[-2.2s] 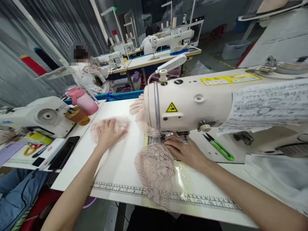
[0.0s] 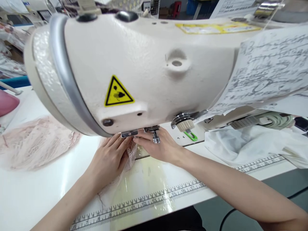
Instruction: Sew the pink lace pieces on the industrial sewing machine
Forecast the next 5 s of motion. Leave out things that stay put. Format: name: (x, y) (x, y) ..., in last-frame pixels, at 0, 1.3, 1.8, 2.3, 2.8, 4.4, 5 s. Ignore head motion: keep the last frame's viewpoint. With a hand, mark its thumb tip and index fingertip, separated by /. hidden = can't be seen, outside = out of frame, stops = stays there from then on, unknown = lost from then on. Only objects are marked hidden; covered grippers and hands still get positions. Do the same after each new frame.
pink lace piece: (125, 162) (126, 154) (126, 155) (121, 156) (122, 154) (130, 146) (124, 148)
left hand: (126, 150)/(132, 134) (115, 150)/(121, 157) (123, 154)/(133, 139) (116, 154)/(131, 138) (117, 152)/(131, 136) (125, 151)/(132, 139) (118, 151)/(130, 140)
right hand: (139, 138)/(135, 139) (139, 146)/(134, 148) (137, 146)/(133, 153) (130, 155)/(131, 157) (132, 150)/(133, 152) unknown

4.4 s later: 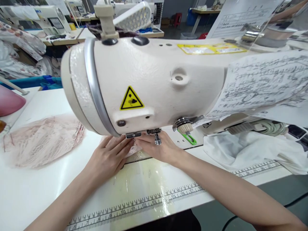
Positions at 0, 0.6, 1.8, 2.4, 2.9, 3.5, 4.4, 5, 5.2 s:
pink lace piece: (133, 148) (126, 149) (126, 145) (112, 140) (110, 141) (112, 139) (126, 159) stops
left hand: (127, 152)/(134, 141) (121, 151)/(133, 141) (125, 152)/(129, 141) (130, 150)/(131, 138) (127, 150)/(134, 144) (123, 147)/(128, 141) (131, 164)/(133, 147) (122, 159)/(134, 141) (120, 158)/(132, 140)

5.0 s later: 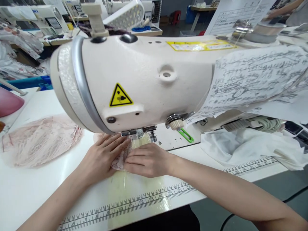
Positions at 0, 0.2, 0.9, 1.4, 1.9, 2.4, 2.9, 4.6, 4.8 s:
pink lace piece: (121, 156) (122, 156) (124, 154) (125, 150) (125, 150) (123, 146) (122, 145) (99, 136) (124, 144)
left hand: (120, 158)/(131, 140) (118, 156)/(129, 139) (126, 158)/(131, 138) (123, 155)/(132, 139) (123, 153)/(133, 141) (122, 149)/(125, 144) (120, 147)/(124, 143) (124, 147)/(127, 137) (127, 148)/(128, 135)
right hand: (127, 165)/(126, 164) (127, 165)/(125, 165) (132, 154)/(132, 156) (135, 145)/(137, 149) (138, 142)/(135, 148) (132, 147)/(129, 151) (134, 143)/(129, 147) (133, 143)/(130, 138) (132, 146)/(130, 139)

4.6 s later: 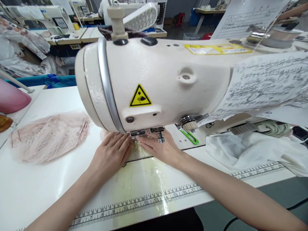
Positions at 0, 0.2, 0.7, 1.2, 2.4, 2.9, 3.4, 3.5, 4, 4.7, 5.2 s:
pink lace piece: (108, 135) (132, 143) (133, 142) (133, 143) (115, 139) (117, 142) (122, 139) (122, 139) (122, 139) hidden hidden
pink lace piece: (50, 137) (50, 137) (50, 137) (50, 137) (47, 137) outside (107, 211) (134, 208) (139, 175) (133, 164) (135, 165)
left hand: (130, 146)/(133, 137) (133, 147)/(134, 134) (133, 148)/(134, 134) (134, 147)/(133, 132) (70, 136)/(70, 140) outside (102, 157)/(104, 159) (119, 150)/(118, 152) (141, 158)/(144, 144) (136, 149)/(139, 138) (135, 149)/(139, 138)
right hand: (139, 143)/(135, 138) (138, 146)/(136, 139) (138, 145)/(135, 137) (137, 143)/(134, 134) (143, 139)/(140, 137) (141, 139)/(142, 138) (144, 137)/(141, 135) (149, 134)/(142, 133) (149, 135)/(141, 138) (146, 135)/(135, 134) (145, 135)/(140, 134)

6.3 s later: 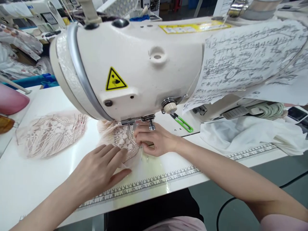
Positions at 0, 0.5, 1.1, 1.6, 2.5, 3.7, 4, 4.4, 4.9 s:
pink lace piece: (120, 145) (120, 141) (117, 141) (117, 139) (117, 138) (115, 136) (117, 135) stops
left hand: (124, 162)/(126, 156) (124, 149)/(128, 149) (127, 152)/(128, 147) (130, 152)/(132, 143) (127, 147)/(130, 141) (123, 141)/(126, 132) (126, 142)/(130, 130) (128, 142)/(131, 130) (124, 143)/(132, 132)
right hand: (145, 141)/(142, 145) (138, 144)/(136, 146) (135, 146)/(132, 149) (139, 139)/(136, 142) (138, 137)/(135, 140) (136, 132)/(134, 136) (138, 131)/(136, 134) (138, 128)/(137, 131) (139, 127)/(137, 132)

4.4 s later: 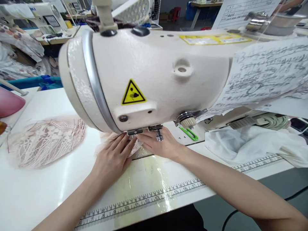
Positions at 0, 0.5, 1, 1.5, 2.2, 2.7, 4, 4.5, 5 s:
left hand: (132, 151)/(135, 138) (128, 152)/(136, 141) (124, 150)/(133, 140) (123, 151)/(133, 148) (122, 152)/(133, 140) (119, 150)/(131, 140) (131, 154)/(136, 138) (130, 151)/(135, 137) (125, 151)/(136, 138)
right hand: (143, 137)/(141, 140) (144, 136)/(141, 140) (138, 143)/(134, 146) (136, 144)/(131, 145) (139, 145)/(136, 151) (138, 146)/(133, 151) unknown

